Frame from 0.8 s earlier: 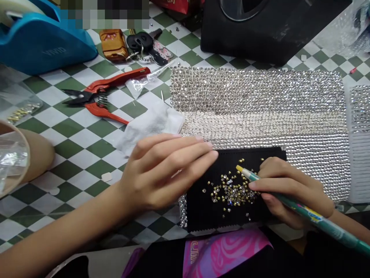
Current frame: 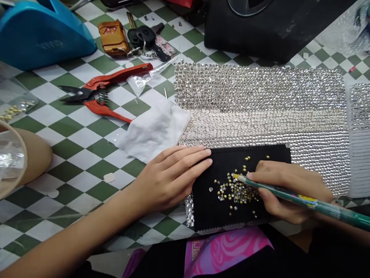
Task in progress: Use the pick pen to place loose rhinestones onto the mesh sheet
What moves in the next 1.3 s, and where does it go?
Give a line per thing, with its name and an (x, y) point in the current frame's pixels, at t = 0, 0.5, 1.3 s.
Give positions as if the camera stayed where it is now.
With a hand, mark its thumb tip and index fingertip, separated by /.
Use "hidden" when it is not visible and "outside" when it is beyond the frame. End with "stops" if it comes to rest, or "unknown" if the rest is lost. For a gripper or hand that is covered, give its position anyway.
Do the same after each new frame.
green pick pen with yellow tip: (304, 201) (301, 112) (286, 113)
right hand: (262, 184)/(250, 184) (248, 114)/(246, 116) (238, 116)/(235, 114)

